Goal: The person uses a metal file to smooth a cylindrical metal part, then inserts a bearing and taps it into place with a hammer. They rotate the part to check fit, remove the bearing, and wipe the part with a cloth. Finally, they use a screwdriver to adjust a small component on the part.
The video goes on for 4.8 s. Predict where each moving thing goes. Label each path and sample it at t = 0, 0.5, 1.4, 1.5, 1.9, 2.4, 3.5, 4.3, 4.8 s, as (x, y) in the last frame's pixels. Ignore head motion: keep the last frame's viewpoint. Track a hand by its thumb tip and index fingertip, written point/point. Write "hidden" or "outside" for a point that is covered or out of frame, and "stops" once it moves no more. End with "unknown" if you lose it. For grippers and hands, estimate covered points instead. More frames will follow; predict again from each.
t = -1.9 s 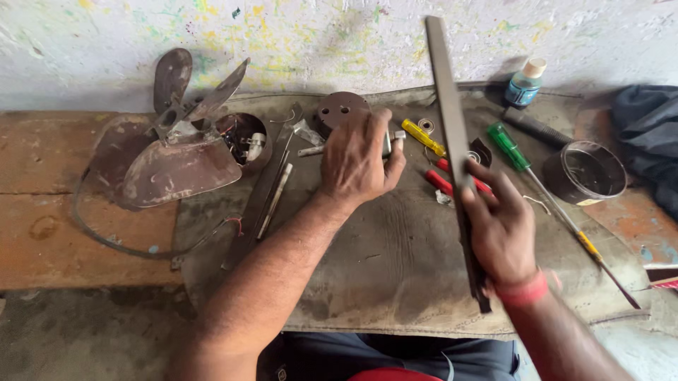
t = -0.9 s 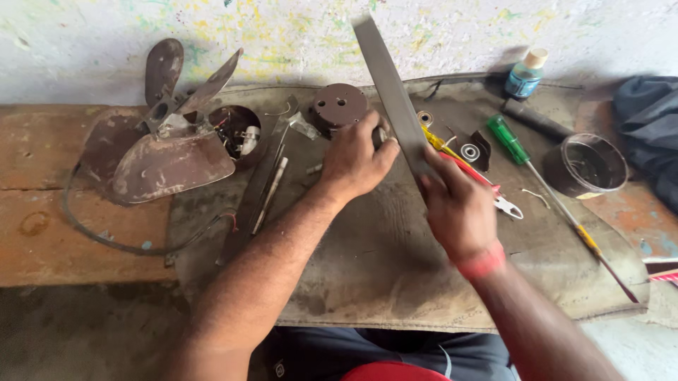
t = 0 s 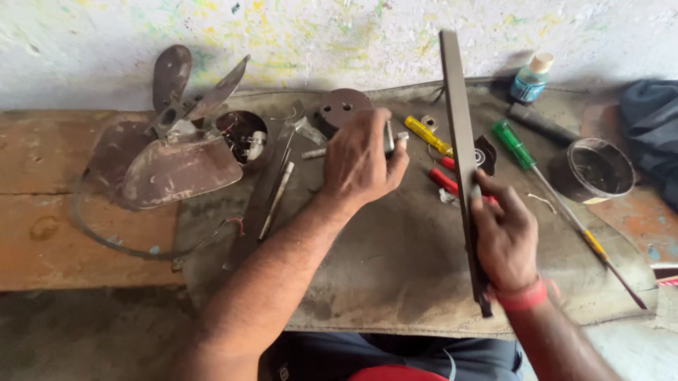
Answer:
long flat metal file: (465, 173) (455, 229) (422, 157) (430, 160) (442, 176) (440, 175) (437, 179) (429, 194) (437, 217)
cylindrical metal rotor with shaft: (383, 141) (382, 141) (397, 161) (401, 162) (382, 161) (379, 165) (380, 151) (368, 146) (371, 152)
left hand: (404, 140)/(390, 120) (399, 139)/(383, 123) (410, 168)/(406, 143) (410, 172)/(408, 145) (398, 167)/(394, 150) (407, 174)/(393, 161) (401, 167)/(390, 140) (376, 139)/(377, 143) (381, 143)/(380, 141)
right hand: (476, 203)/(478, 178) (481, 281)/(483, 253) (429, 167)/(429, 149) (437, 171)/(437, 151) (451, 196)/(451, 169) (449, 197)/(450, 171) (448, 201)/(450, 173) (457, 241)/(458, 208) (461, 263)/(463, 232)

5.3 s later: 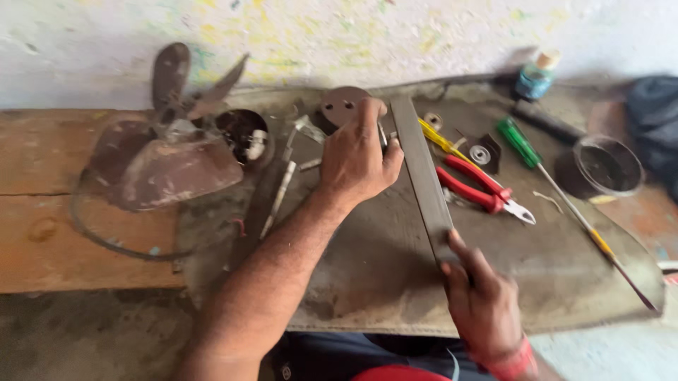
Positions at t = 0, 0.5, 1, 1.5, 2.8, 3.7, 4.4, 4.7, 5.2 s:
long flat metal file: (434, 212) (462, 182) (440, 226) (399, 136) (515, 188) (520, 179) stops
cylindrical metal rotor with shaft: (376, 141) (374, 140) (363, 138) (358, 137) (364, 165) (367, 157) (363, 130) (372, 130) (378, 121)
dark scrap of sandpaper: (492, 150) (492, 150) (492, 150) (492, 150) (492, 150) (430, 136) (394, 121) (395, 129) (401, 132)
left hand: (392, 138)/(379, 108) (395, 137)/(381, 98) (381, 136)/(362, 99) (381, 136)/(359, 95) (392, 172)/(377, 159) (370, 178)/(372, 140) (361, 152)/(375, 105) (363, 142)/(388, 108) (379, 134)/(411, 114)
right hand: (447, 257)/(449, 225) (472, 212)/(475, 182) (461, 279)/(466, 249) (414, 190)/(419, 161) (519, 204)/(537, 182) (429, 135)/(427, 131) (396, 139)/(388, 132) (389, 137)/(389, 134) (389, 143)/(379, 161)

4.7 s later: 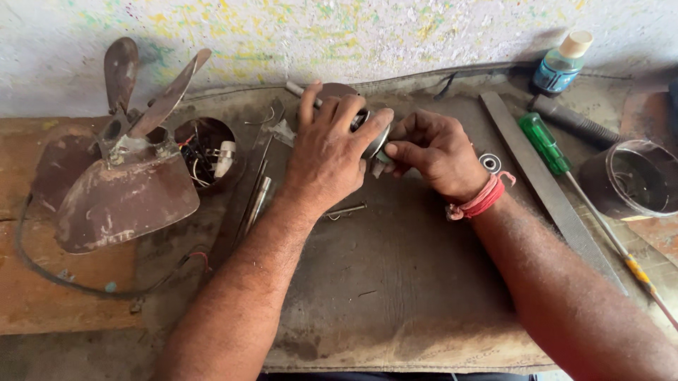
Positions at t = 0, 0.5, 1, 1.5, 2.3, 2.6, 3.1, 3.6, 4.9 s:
cylindrical metal rotor with shaft: (370, 138) (375, 130) (375, 120) (391, 114) (396, 128) (400, 126) (406, 128) (400, 129) (396, 129)
dark scrap of sandpaper: (381, 164) (387, 168) hidden hidden (400, 171) (407, 164) (409, 172) (404, 172) (401, 172)
left hand: (360, 150)/(388, 112) (377, 144)/(413, 122) (399, 126)/(385, 99) (416, 115)/(378, 126) (414, 136)/(400, 85) (411, 139)/(400, 70) (383, 149)/(400, 58) (398, 143)/(401, 56) (370, 147)/(384, 53)
right hand: (390, 147)/(391, 141) (389, 155)/(378, 173) (380, 156)/(386, 156) (395, 149)/(406, 151) (399, 157)/(400, 166) (403, 152)/(400, 170) (405, 152)/(401, 169) (396, 155)/(394, 171) (397, 151)/(396, 168)

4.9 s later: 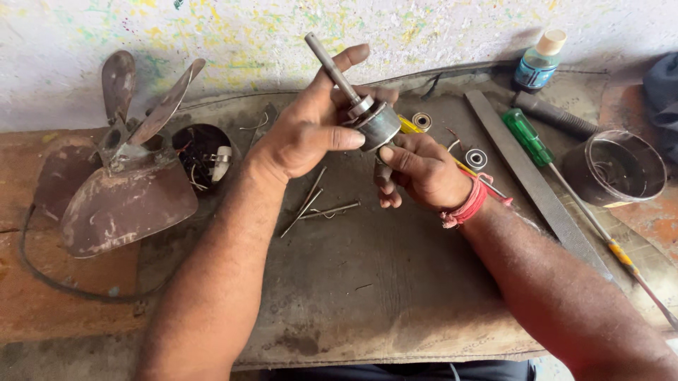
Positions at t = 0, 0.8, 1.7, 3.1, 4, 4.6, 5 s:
cylindrical metal rotor with shaft: (376, 126) (375, 125) (377, 127) (378, 125) (346, 109) (384, 118) (423, 119)
dark scrap of sandpaper: (383, 167) hidden hidden hidden hidden (546, 138) (546, 138)
left hand: (350, 142)/(363, 56) (381, 128)/(344, 58) (391, 123)/(354, 73) (390, 124)/(361, 65) (318, 65)/(332, 93) (358, 83)/(365, 98) (392, 179)/(381, 114)
right hand: (382, 149)/(381, 165) (377, 152)/(377, 161) (383, 153)/(383, 160) (384, 149)/(382, 158) (493, 90)/(494, 73) (417, 124)/(417, 122) (455, 108)/(459, 111)

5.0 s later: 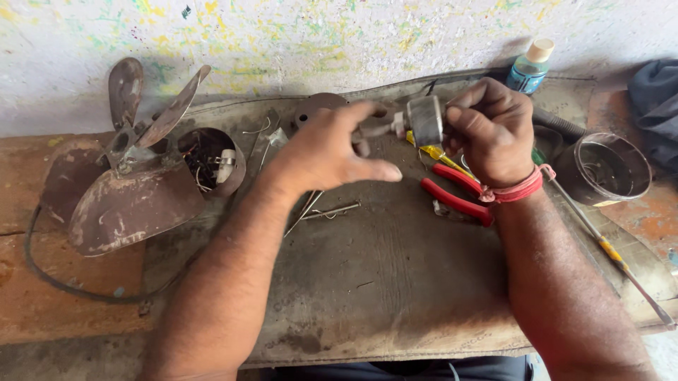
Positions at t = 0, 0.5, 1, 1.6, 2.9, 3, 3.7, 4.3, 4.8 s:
cylindrical metal rotor with shaft: (424, 121) (377, 132) (369, 126) (374, 133) (376, 138) (377, 139) (379, 136) (376, 131) (380, 136)
silver ball bearing: (474, 162) (474, 162) (442, 148) (404, 130) (405, 131) (404, 132) (406, 128) (407, 122) (411, 129)
left hand: (394, 180)/(382, 116) (390, 162)/(373, 124) (377, 154)/(359, 117) (382, 163)/(366, 124) (384, 167)/(372, 131) (383, 167)/(372, 131) (390, 167)/(375, 123) (392, 159)/(378, 117) (394, 167)/(381, 127)
right hand: (456, 110)/(459, 113) (479, 97)/(487, 95) (462, 158)/(471, 147) (413, 139)/(406, 116) (410, 146)/(403, 121) (409, 145)/(402, 121) (411, 144)/(408, 119) (433, 108)/(430, 89) (415, 149)/(408, 120)

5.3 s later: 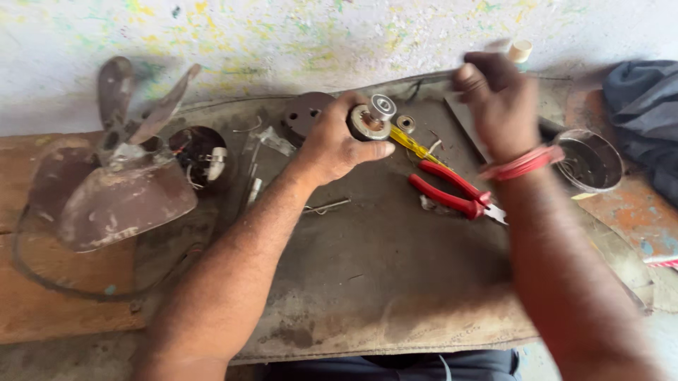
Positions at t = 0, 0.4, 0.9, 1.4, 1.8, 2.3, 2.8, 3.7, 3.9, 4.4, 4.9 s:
cylindrical metal rotor with shaft: (369, 123) (370, 131) (367, 119) (368, 118) (355, 118) (356, 122) (363, 124) (360, 120) (355, 116) (353, 116) (348, 117)
thick dark threaded rod: (548, 127) (518, 116) (483, 120) (389, 156) (480, 24) (417, 60) (437, 56) (454, 61) (419, 66) (425, 68) (419, 65)
left hand: (390, 150)/(376, 117) (389, 159)/(377, 122) (387, 151)/(375, 110) (390, 152)/(380, 106) (369, 141)/(353, 107) (371, 148)/(355, 97) (374, 150)/(356, 89) (369, 146)/(350, 86) (366, 149)/(351, 103) (364, 144)/(349, 97) (364, 144)/(348, 99)
right hand: (460, 70)/(462, 58) (531, 121)/(522, 109) (487, 122)/(487, 94) (402, 173)/(402, 151) (512, 27)/(500, 23) (443, 66)/(428, 76) (461, 64)/(455, 64) (481, 61)/(480, 54) (432, 79)/(430, 75) (429, 84)/(430, 80) (419, 83)/(425, 75)

